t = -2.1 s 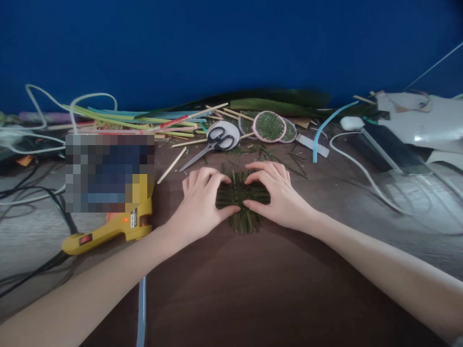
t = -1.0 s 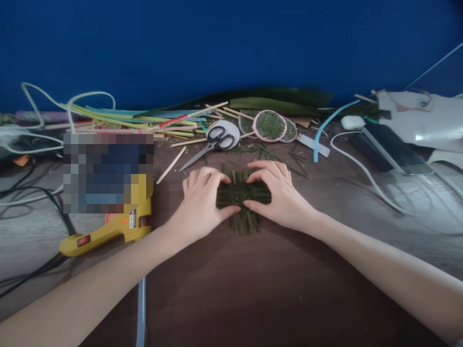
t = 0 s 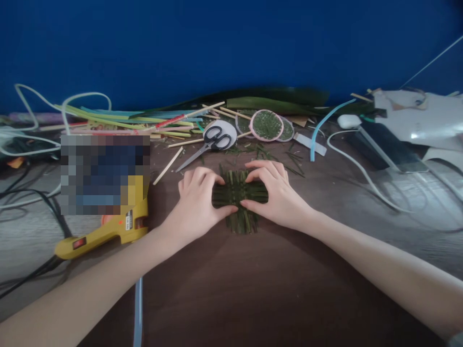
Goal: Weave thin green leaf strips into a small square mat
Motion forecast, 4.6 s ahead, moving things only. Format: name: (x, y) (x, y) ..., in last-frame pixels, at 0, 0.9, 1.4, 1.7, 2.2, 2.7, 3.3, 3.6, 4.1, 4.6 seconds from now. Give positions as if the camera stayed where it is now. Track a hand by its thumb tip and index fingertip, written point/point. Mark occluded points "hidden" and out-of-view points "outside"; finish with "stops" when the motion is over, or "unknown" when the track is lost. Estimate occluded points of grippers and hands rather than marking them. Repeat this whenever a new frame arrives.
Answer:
left hand: (234, 206)/(221, 187) (234, 206)/(221, 183) (234, 206)/(225, 185) (234, 206)/(226, 185) (233, 206)/(225, 186) (234, 206)/(225, 186) (233, 206)/(225, 187) (232, 206)/(222, 180) (230, 206)/(229, 189) (239, 223)/(242, 208)
right hand: (245, 200)/(250, 186) (245, 200)/(247, 186) (245, 200)/(244, 186) (244, 200)/(245, 186) (245, 200)/(248, 183) (245, 200)/(250, 186) (245, 200)/(252, 187) (245, 200)/(251, 187) (245, 201)/(249, 188) (289, 153)/(287, 152)

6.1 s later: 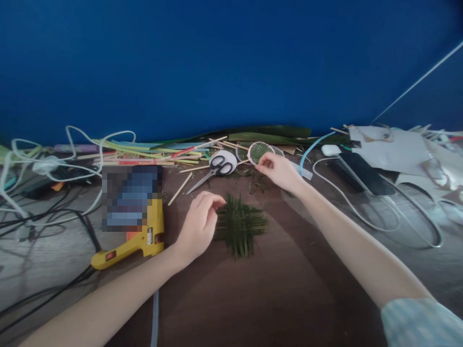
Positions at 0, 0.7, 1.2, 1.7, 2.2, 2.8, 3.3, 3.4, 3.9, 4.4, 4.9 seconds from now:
thin green leaf strip: (255, 174) (292, 178) (280, 190) (243, 195) (243, 203) (252, 196) (246, 208) stops
left hand: (210, 210)/(223, 207) (231, 221)/(237, 216) (233, 225)/(242, 230) (230, 209)/(235, 216) (229, 210)/(228, 226) (232, 216)/(234, 219) (228, 229)/(255, 231) (227, 231)/(254, 232) (231, 234)/(256, 236) stops
right hand: (258, 167)/(261, 168) (282, 151)/(281, 151) (269, 164)/(270, 160) (252, 185)/(259, 185) (258, 201)/(254, 201) (271, 197)/(266, 195) (265, 220)/(265, 220) (263, 221)/(266, 220) (261, 223)/(267, 222) (263, 222)/(269, 221) (263, 220)/(268, 220)

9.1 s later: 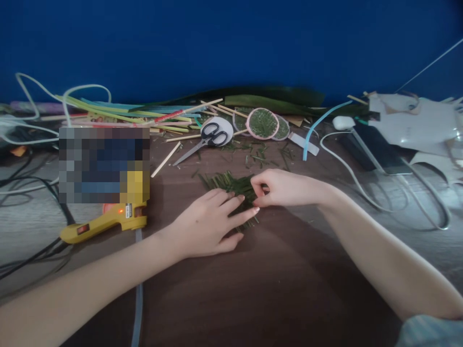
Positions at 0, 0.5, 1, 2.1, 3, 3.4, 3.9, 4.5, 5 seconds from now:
left hand: (239, 233)/(256, 211) (240, 238)/(255, 211) (238, 235)/(254, 211) (240, 237)/(255, 213) (220, 213)/(223, 213) (220, 218)/(218, 221) (221, 217)/(218, 220) (232, 215)/(225, 215) (231, 214)/(225, 215)
right hand: (259, 204)/(265, 201) (261, 202)/(264, 200) (260, 202)/(265, 199) (264, 201)/(268, 198) (248, 203)/(247, 209) (243, 212)/(246, 216) (243, 210)/(245, 217) stops

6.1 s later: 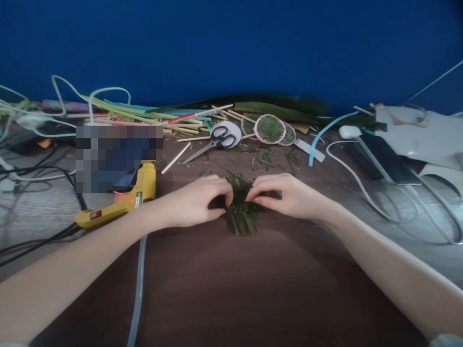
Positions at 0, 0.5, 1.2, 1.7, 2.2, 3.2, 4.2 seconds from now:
thin green leaf strip: (239, 186) (254, 155) (253, 156) (253, 155) (254, 155) (241, 166) (236, 179)
left hand: (223, 209)/(228, 207) (226, 205)/(218, 184) (222, 201)/(243, 205) (215, 199)/(234, 199) (224, 214)/(235, 213) (227, 196)/(219, 178) (224, 195)/(219, 184)
right hand: (257, 200)/(249, 204) (268, 165)/(266, 164) (267, 166)/(266, 166) (269, 165)/(268, 166) (270, 164)/(268, 165) (261, 169)/(261, 173) (252, 181)/(253, 185)

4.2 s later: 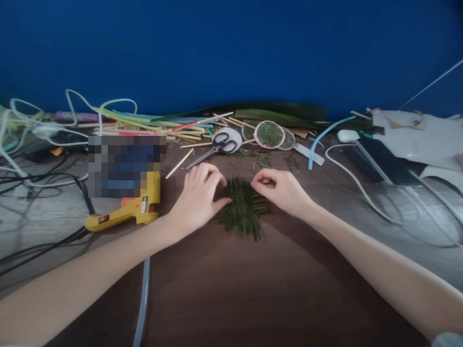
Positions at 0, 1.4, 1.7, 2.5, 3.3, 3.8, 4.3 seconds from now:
left hand: (226, 198)/(222, 188) (228, 199)/(227, 189) (229, 199)/(228, 189) (235, 195)/(227, 193) (224, 185)/(229, 193) stops
right hand: (254, 185)/(254, 188) (252, 188)/(261, 192) (252, 187)/(262, 191) (240, 176)/(246, 187) (240, 187)/(233, 184) (238, 187)/(233, 187) (241, 188)/(237, 186)

